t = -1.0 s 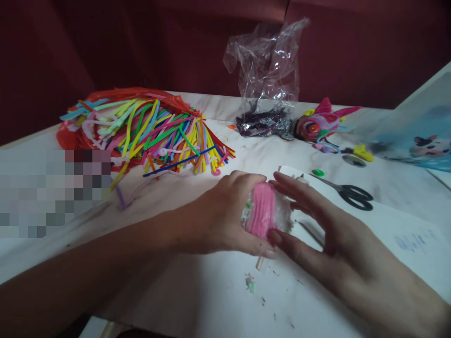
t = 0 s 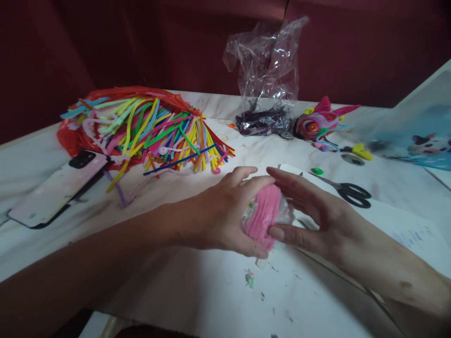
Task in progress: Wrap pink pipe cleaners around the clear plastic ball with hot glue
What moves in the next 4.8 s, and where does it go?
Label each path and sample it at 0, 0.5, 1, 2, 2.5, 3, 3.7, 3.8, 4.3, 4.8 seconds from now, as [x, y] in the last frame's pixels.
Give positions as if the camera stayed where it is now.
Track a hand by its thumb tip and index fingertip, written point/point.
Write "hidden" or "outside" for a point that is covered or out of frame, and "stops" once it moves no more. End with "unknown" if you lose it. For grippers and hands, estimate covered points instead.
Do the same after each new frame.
clear plastic ball wrapped in pink pipe cleaners: [265, 216] [263, 207] [268, 210] [283, 221] [286, 221] [275, 209] [283, 221] stops
left hand: [267, 258]/[275, 179] [262, 226]/[267, 179] [272, 231]/[274, 183] [286, 244]/[292, 193] [286, 245]/[290, 194] [274, 225]/[277, 180] [280, 249]/[294, 192] [279, 250]/[295, 191] [278, 243]/[292, 190] [278, 238]/[289, 198]
right hand: [273, 221]/[267, 172] [268, 206]/[265, 185] [303, 205]/[296, 191] [321, 214]/[301, 214] [314, 207]/[302, 209] unknown

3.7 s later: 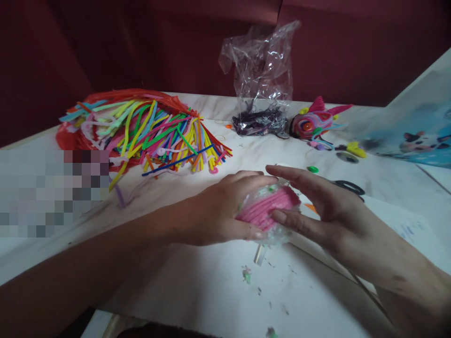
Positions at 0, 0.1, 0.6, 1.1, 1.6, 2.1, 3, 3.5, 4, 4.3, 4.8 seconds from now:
clear plastic ball wrapped in pink pipe cleaners: [268, 211] [267, 212] [266, 212] [266, 211] [266, 210] [264, 209] [298, 196] [324, 193] [314, 189] [311, 190] [233, 170]
left hand: [265, 237]/[279, 185] [265, 238]/[280, 184] [264, 232]/[277, 184] [263, 227]/[274, 191] [255, 217]/[265, 208] [266, 223]/[261, 179] [294, 234]/[285, 151] [323, 252]/[299, 146] [319, 244]/[298, 149] [313, 252]/[291, 152] [232, 223]/[222, 130]
right hand: [277, 206]/[268, 170] [276, 208]/[266, 173] [271, 210]/[260, 178] [272, 208]/[261, 176] [272, 208]/[263, 179] [277, 208]/[267, 178] [336, 172]/[291, 160] unknown

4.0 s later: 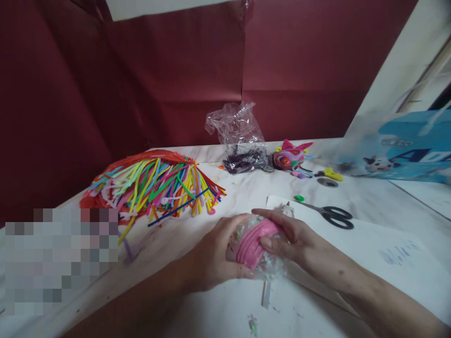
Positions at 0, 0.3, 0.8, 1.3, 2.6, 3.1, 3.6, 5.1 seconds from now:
clear plastic ball wrapped in pink pipe cleaners: [257, 246] [256, 247] [211, 240] [181, 238] [177, 235] [178, 241] [178, 240] [181, 237]
left hand: [258, 284]/[250, 217] [256, 290]/[247, 218] [211, 276]/[206, 210] [179, 277]/[176, 212] [170, 256]/[184, 219] [169, 279]/[182, 220] [170, 273]/[183, 218] [175, 263]/[184, 217]
right hand: [265, 237]/[255, 214] [260, 235]/[253, 216] [247, 219]/[243, 207] [209, 181]/[213, 192] [162, 191]/[162, 190] [173, 167]/[172, 170] [186, 185]/[190, 186] [173, 191]/[181, 190]

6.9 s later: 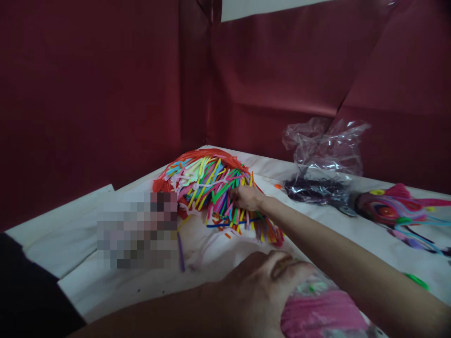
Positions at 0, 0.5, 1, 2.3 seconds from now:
clear plastic ball wrapped in pink pipe cleaners: [322, 310] [320, 313] [350, 335] outside
pink pipe cleaner: [224, 199] [242, 156] hidden outside
left hand: outside/[316, 272] outside/[315, 269] outside/[334, 275] outside/[397, 291]
right hand: [233, 200]/[234, 200] [247, 145]/[242, 155] unknown

